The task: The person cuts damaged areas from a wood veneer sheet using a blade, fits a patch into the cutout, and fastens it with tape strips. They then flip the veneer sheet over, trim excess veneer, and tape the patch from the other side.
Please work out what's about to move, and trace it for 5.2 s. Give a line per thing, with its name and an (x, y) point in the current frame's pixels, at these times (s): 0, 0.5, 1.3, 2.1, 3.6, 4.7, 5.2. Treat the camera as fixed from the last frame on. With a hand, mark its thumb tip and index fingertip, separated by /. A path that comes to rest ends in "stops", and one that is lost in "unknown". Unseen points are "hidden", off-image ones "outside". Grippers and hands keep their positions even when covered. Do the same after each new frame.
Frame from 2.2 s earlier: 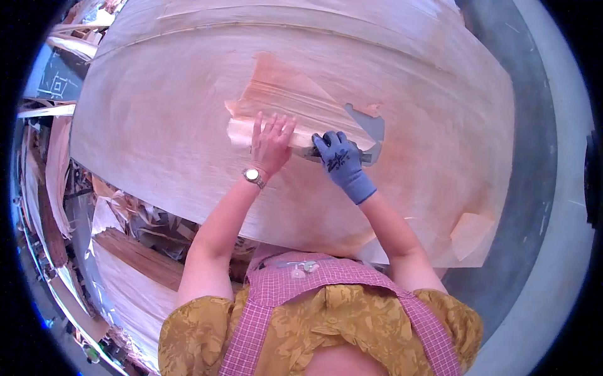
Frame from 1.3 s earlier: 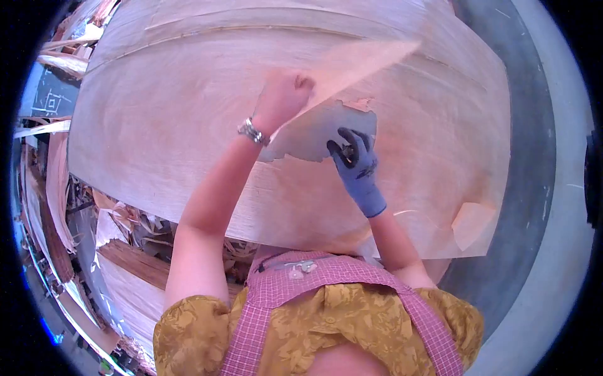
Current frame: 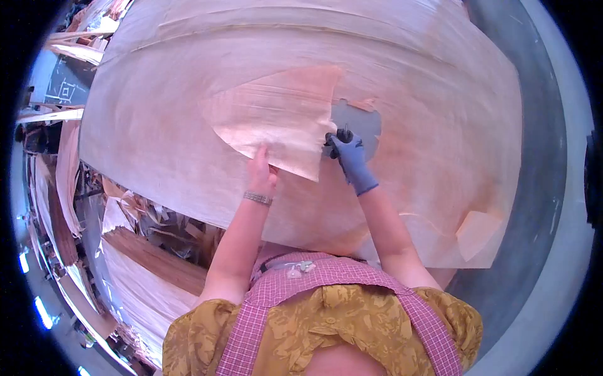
utility knife: (342, 136) (349, 143) (317, 111) (316, 107) (236, 128) (342, 164) (217, 95)
broad pointed veneer patch: (280, 115) (280, 118) (275, 113) (271, 118) (268, 117) (275, 119) (266, 118)
left hand: (263, 143)/(267, 140) (259, 139)/(259, 136) (256, 146)/(255, 148) (232, 117)/(221, 104) (220, 105)/(213, 92) (243, 116)/(231, 100) (241, 118)/(225, 101)
right hand: (328, 135)/(328, 136) (336, 140)/(341, 139) (322, 114)/(315, 97) (316, 111)/(316, 95) (241, 142)/(246, 132) (348, 171)/(349, 163) (224, 97)/(222, 92)

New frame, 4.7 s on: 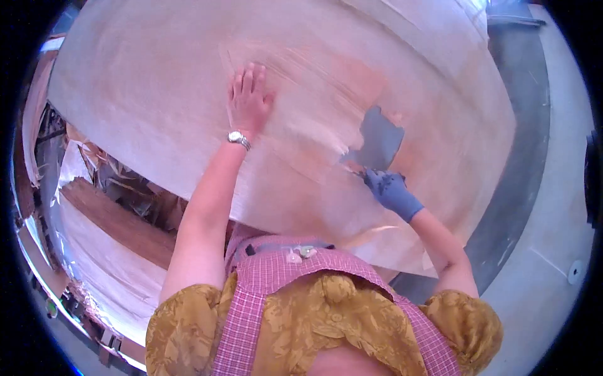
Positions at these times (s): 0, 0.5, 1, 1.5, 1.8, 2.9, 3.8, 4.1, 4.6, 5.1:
utility knife: (364, 174) (242, 53) (256, 40) (304, 46) (341, 60) (393, 71) (347, 87) (347, 86) (349, 85) (306, 179)
short thin veneer offcut: hidden hidden hidden hidden hidden (369, 57) (320, 71) (321, 71) (327, 82) (291, 163)
left hand: (271, 91)/(264, 67) (268, 92)/(255, 66) (247, 68)/(242, 30) (291, 67)/(288, 36) (316, 79)/(312, 45) (336, 83)/(334, 41) (223, 49)/(238, 33) (209, 53)/(223, 37) (276, 111)/(282, 90) (278, 110)/(277, 96)
right hand: (369, 183)/(369, 175) (251, 59)/(249, 51) (253, 59)/(249, 50) (306, 51)/(308, 48) (346, 66)/(344, 62) (374, 81)/(374, 81) (334, 94)/(335, 92) (337, 92)/(337, 92) (337, 92)/(335, 93) (307, 184)/(310, 168)

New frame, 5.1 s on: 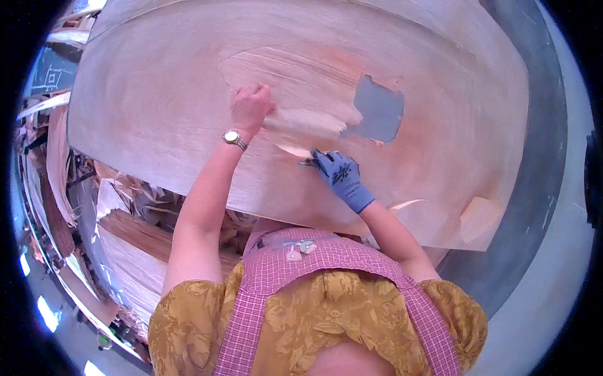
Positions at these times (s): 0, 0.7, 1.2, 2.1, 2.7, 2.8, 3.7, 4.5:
utility knife: (315, 163) (454, 258) (458, 213) (470, 171) (485, 190) (490, 191) (469, 226) (460, 201)
tapered veneer piece: (480, 218) (480, 218) (481, 187) (456, 188) (475, 184) (475, 185) (469, 168) (446, 160)
short thin veneer offcut: (297, 150) (426, 277) hidden hidden hidden hidden hidden hidden
left hand: (272, 104)/(267, 92) (290, 109)/(271, 88) (443, 143)/(433, 141) (430, 213)/(426, 191) (424, 173)/(418, 173) (413, 178)/(407, 174) (441, 179)/(435, 178) (421, 206)/(421, 195)
right hand: (316, 167)/(316, 151) (446, 252)/(457, 255) (458, 216)/(466, 205) (467, 171)/(467, 164) (478, 190)/(476, 185) (484, 189)/(479, 184) (467, 213)/(482, 204) (455, 209)/(448, 198)

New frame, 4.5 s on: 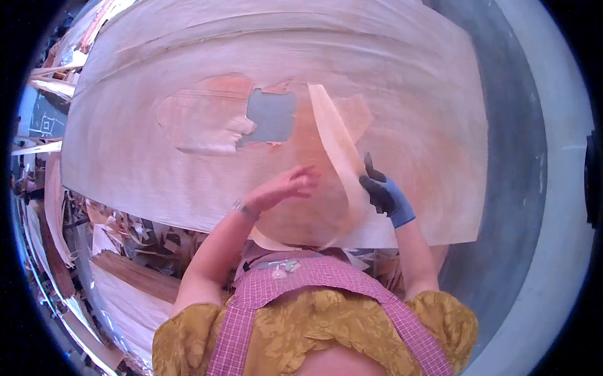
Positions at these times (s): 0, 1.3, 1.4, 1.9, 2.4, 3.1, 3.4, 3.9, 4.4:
utility knife: (371, 169) (346, 116) (346, 114) (340, 114) (336, 120) (340, 115) (310, 122) (311, 122) (281, 115)
tapered veneer piece: (341, 132) (262, 103) (263, 102) (271, 91) (266, 108) (270, 105) (265, 105) (266, 102) (268, 101)
left hand: (307, 181)/(317, 174) (258, 125)/(266, 126) (258, 125)/(267, 127) (264, 109)/(275, 117) (264, 134)/(274, 134) (266, 132)/(276, 133) (269, 136)/(279, 138) (246, 129)/(242, 116) (240, 132)/(240, 112)
right hand: (363, 179)/(358, 172) (339, 126)/(339, 126) (340, 123)/(340, 124) (331, 126)/(336, 125) (325, 133)/(334, 127) (332, 125)/(341, 117) (298, 132)/(313, 122) (300, 137)/(312, 122) (285, 123)/(285, 119)

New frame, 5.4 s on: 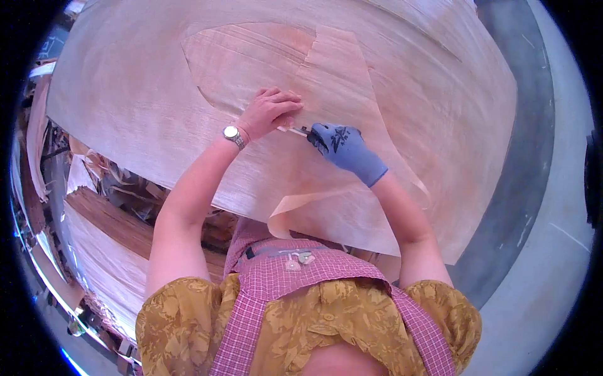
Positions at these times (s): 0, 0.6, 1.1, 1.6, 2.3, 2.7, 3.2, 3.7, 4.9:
utility knife: (307, 133) (306, 132) (310, 131) (323, 134) (418, 126) (340, 86) (305, 95) (309, 80) (327, 37)
left hand: (292, 121)/(300, 106) (294, 124)/(304, 106) (294, 118)/(304, 105) (295, 119)/(306, 103) (299, 117)/(310, 104) (319, 126)/(320, 105) (330, 129)/(330, 104) (330, 127)/(332, 101) (338, 83)/(341, 62)
right hand: (312, 140)/(320, 136) (311, 139)/(318, 135) (314, 138)/(324, 133) (328, 140)/(334, 135) (417, 131)/(416, 126) (342, 94)/(344, 94) (311, 92)/(305, 94) (315, 76)/(309, 77) (332, 31)/(327, 30)

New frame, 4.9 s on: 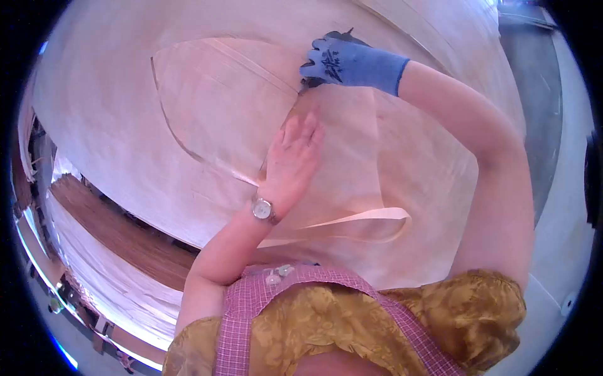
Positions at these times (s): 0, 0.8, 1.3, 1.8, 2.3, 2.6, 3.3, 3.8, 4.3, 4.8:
utility knife: (311, 82) (362, 60) (351, 88) (382, 133) (375, 170) (379, 175) (380, 239) (423, 170) (436, 133) (358, 293)
long curled veneer strip: hidden hidden hidden hidden hidden hidden hidden (355, 253) (366, 251) (301, 287)
left hand: (312, 150)/(320, 123) (318, 169)/(335, 117) (350, 120)/(351, 74) (344, 121)/(357, 87) (338, 117)/(348, 81) (354, 154)/(364, 135) (362, 167)/(370, 151) stops
right hand: (319, 74)/(313, 72) (365, 69)/(366, 62) (348, 96)/(346, 86) (384, 144)/(385, 134) (375, 176)/(379, 174) (380, 179)/(384, 174) (378, 244)/(384, 234) (407, 176)/(411, 163) (411, 145)/(411, 135) (347, 294)/(356, 283)

